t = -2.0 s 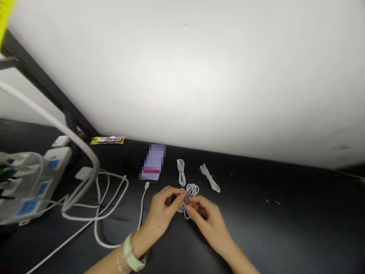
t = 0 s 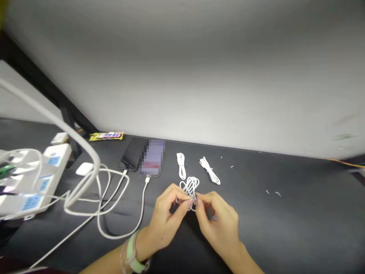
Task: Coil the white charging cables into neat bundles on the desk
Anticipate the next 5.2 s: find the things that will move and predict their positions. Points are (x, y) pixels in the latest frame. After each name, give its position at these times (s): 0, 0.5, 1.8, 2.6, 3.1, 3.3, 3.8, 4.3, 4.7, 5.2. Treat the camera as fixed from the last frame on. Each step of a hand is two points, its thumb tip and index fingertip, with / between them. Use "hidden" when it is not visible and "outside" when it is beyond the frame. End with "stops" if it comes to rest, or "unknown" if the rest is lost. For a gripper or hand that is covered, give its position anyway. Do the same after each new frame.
black twist tie: (194, 199) (193, 201) (195, 200) (197, 205) (196, 203) (195, 204) (195, 202) (191, 199) (201, 195) hidden
left hand: (189, 202)/(190, 207) (189, 202)/(191, 207) (187, 206)/(191, 208) (188, 210)/(196, 209) (191, 203)/(189, 209) (194, 202)/(188, 212) (190, 199)/(186, 207) (184, 194)/(184, 201) (184, 195)/(183, 189) (184, 204)/(185, 182)
right hand: (199, 201)/(195, 201) (197, 203)/(192, 202) (209, 197)/(202, 201) (200, 201)/(200, 212) (200, 207)/(199, 212) (201, 212)/(194, 211) (202, 201)/(197, 205) (201, 200)/(201, 207) (206, 189)/(206, 197) (200, 192)/(198, 200)

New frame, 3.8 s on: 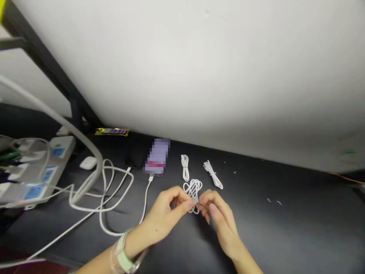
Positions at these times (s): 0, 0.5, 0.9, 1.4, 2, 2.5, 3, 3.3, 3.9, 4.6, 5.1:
white charging cable: (193, 195) (193, 195) (192, 196) (191, 194) (187, 194) (194, 211) (199, 212) (190, 196) (192, 196) (195, 206) (193, 205)
black twist tie: (200, 205) (196, 201) (205, 198) hidden hidden hidden (199, 196) (191, 198) (191, 201) (191, 210) (192, 208)
left hand: (196, 201)/(191, 208) (190, 195)/(188, 202) (187, 197)/(186, 191) (186, 206)/(189, 184) (178, 207)/(180, 201) (195, 219)/(198, 208) (201, 218)/(201, 223) (197, 202)/(193, 209) (188, 193)/(190, 210) (192, 196)/(189, 224) (191, 193)/(193, 205)
right hand: (208, 204)/(202, 208) (206, 203)/(205, 210) (211, 193)/(209, 200) (204, 195)/(202, 202) (202, 197)/(195, 202) (205, 203)/(199, 211) (211, 199)/(206, 206) (201, 204)/(197, 211) (194, 205)/(195, 215) (194, 210)/(190, 212) (196, 207)/(193, 208)

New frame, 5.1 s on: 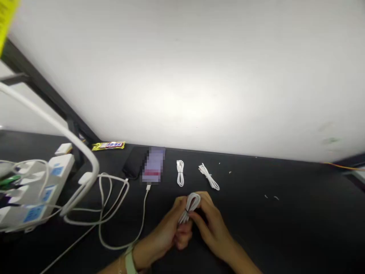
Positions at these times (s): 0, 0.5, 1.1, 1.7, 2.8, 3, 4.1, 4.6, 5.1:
white charging cable: (189, 209) (187, 207) (189, 210) (189, 210) (186, 220) (188, 218) (188, 222) (188, 219) (189, 215)
left hand: (185, 197)/(189, 209) (184, 196)/(195, 214) (188, 197)/(181, 233) (185, 198)/(202, 198) (190, 200)/(192, 210) (191, 201)/(194, 210) (186, 206)/(192, 205) (190, 210)/(191, 213) (193, 218)/(195, 218)
right hand: (191, 210)/(188, 211) (192, 208)/(189, 215) (193, 212)/(184, 209) (194, 209)/(193, 218) (192, 216)/(187, 221) (192, 214)/(189, 220) (191, 215)/(190, 226) (195, 216)/(192, 225) (194, 215)/(192, 224)

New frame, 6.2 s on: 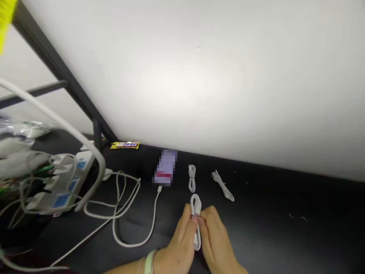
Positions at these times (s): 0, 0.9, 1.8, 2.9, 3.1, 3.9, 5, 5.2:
white charging cable: (196, 221) (200, 224) (204, 231) (203, 234) (200, 226) (202, 236) (205, 214) (209, 214)
black twist tie: hidden hidden (204, 224) (206, 228) (207, 229) hidden (206, 210) (209, 212)
left hand: (192, 224)/(196, 215) (203, 214)/(204, 215) (206, 217)/(208, 219) (207, 228)/(205, 222) (206, 236)/(208, 228) (204, 237)/(213, 234) (198, 225)/(214, 224) (204, 218)/(201, 206)
right hand: (202, 220)/(197, 228) (207, 221)/(203, 226) (208, 228)/(209, 241) (210, 233)/(209, 243) (211, 234)/(209, 244) (209, 227)/(203, 225) (212, 213)/(210, 215) (216, 215)/(214, 215)

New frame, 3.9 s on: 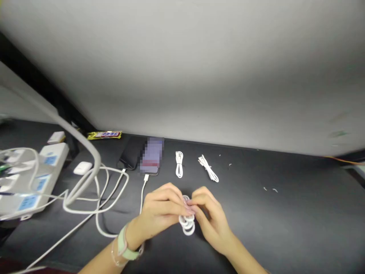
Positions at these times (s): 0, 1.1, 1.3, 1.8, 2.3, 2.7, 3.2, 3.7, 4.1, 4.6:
white charging cable: (187, 218) (191, 197) (194, 197) (191, 195) (189, 200) (188, 202) (187, 211) (187, 217) (184, 225) (187, 221)
black twist tie: hidden (192, 193) (194, 194) (192, 194) (192, 200) (191, 203) (190, 210) (190, 212) (189, 214) (189, 216)
left hand: (189, 218)/(197, 215) (184, 208)/(198, 206) (189, 201)/(186, 190) (190, 196)/(196, 192) (193, 203)/(193, 197) (193, 210)/(194, 200) (193, 220)/(188, 205) (194, 228)/(187, 214) (188, 239)/(183, 220) (189, 218)/(189, 217)
right hand: (194, 208)/(188, 208) (197, 195)/(196, 197) (201, 196)/(199, 197) (201, 197)/(196, 196) (196, 202)/(196, 198) (195, 203)/(196, 205) (192, 210)/(196, 207) (191, 215)/(194, 221) (189, 224)/(191, 237) (192, 215)/(189, 219)

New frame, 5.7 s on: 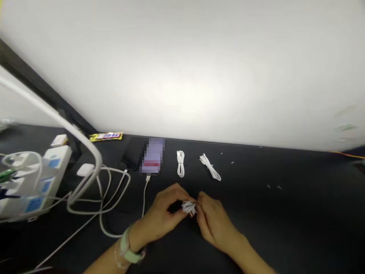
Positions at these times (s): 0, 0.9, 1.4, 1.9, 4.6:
white charging cable: (189, 208) (194, 203) (191, 207) (188, 199) (193, 173)
black twist tie: hidden (196, 210) (193, 205) (190, 200) (193, 172)
left hand: (191, 209)/(196, 204) (198, 216)/(194, 203) (189, 208)/(197, 215) (185, 195)/(193, 201) unknown
right hand: (198, 206)/(196, 217) (201, 207)/(199, 219) (195, 197)/(200, 211) (185, 209)/(194, 205) (203, 195)/(205, 202)

